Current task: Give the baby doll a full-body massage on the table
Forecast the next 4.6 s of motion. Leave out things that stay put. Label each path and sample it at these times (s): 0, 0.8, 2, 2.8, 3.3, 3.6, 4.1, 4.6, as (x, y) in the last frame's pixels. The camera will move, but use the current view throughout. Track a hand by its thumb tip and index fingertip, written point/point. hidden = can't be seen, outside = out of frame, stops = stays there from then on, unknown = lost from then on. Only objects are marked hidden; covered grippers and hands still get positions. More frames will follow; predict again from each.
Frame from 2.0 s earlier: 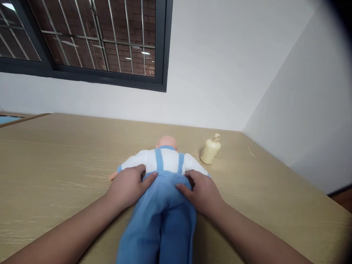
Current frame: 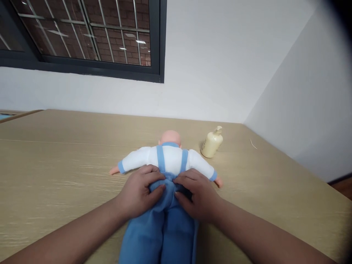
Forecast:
baby doll in blue overalls: (168, 185) (170, 188) (171, 192) (171, 194) (170, 193) (170, 193) (171, 191) (168, 187)
left hand: (162, 184)/(167, 181) (164, 190)/(171, 179) (160, 183)/(170, 171) (164, 184)/(171, 165) (166, 186)/(168, 161) (166, 186)/(168, 163) (157, 174)/(149, 180) (159, 170)/(147, 188)
right hand: (178, 195)/(173, 185) (180, 190)/(174, 179) (180, 187)/(175, 169) (179, 187)/(177, 163) (178, 188)/(179, 161) (178, 188)/(178, 161) (184, 184)/(190, 159) (181, 186)/(188, 159)

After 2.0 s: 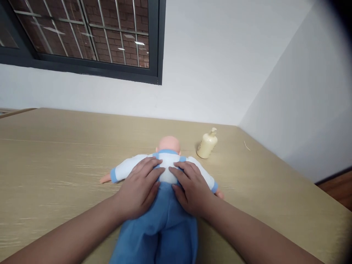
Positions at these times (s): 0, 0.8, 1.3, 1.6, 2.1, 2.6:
left hand: (155, 183)/(165, 171) (159, 184)/(167, 165) (161, 186)/(164, 162) (162, 186)/(164, 163) (153, 174)/(145, 180) (155, 170)/(143, 188)
right hand: (175, 187)/(170, 170) (174, 187)/(173, 163) (173, 188)/(175, 162) (173, 188)/(173, 162) (179, 184)/(185, 160) (176, 186)/(183, 160)

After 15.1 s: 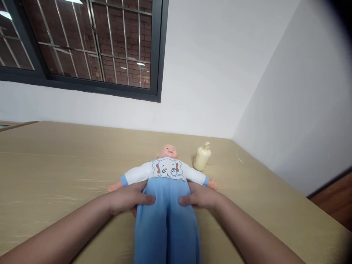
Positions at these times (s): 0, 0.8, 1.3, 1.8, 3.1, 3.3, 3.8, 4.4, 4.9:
baby doll in blue overalls: (167, 193) (165, 197) (164, 195) (164, 194) (164, 194) (164, 194) (163, 194) (161, 195) (159, 196)
left hand: (156, 200)/(161, 188) (160, 137)/(161, 140) (161, 147)/(165, 150) (162, 150)/(163, 150) (167, 151)/(165, 148) (167, 151)/(165, 148) (164, 150)/(164, 147) (165, 150)/(164, 148) (161, 150)/(162, 146)
right hand: (180, 202)/(173, 189) (182, 142)/(180, 140) unknown

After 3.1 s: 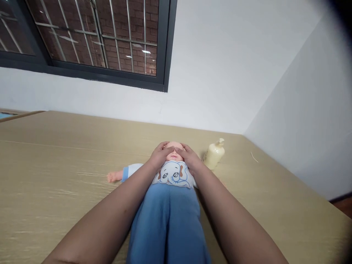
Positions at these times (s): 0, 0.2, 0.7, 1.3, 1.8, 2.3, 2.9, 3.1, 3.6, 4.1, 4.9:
baby doll in blue overalls: (171, 195) (171, 195) (170, 195) (168, 196) (165, 198) stops

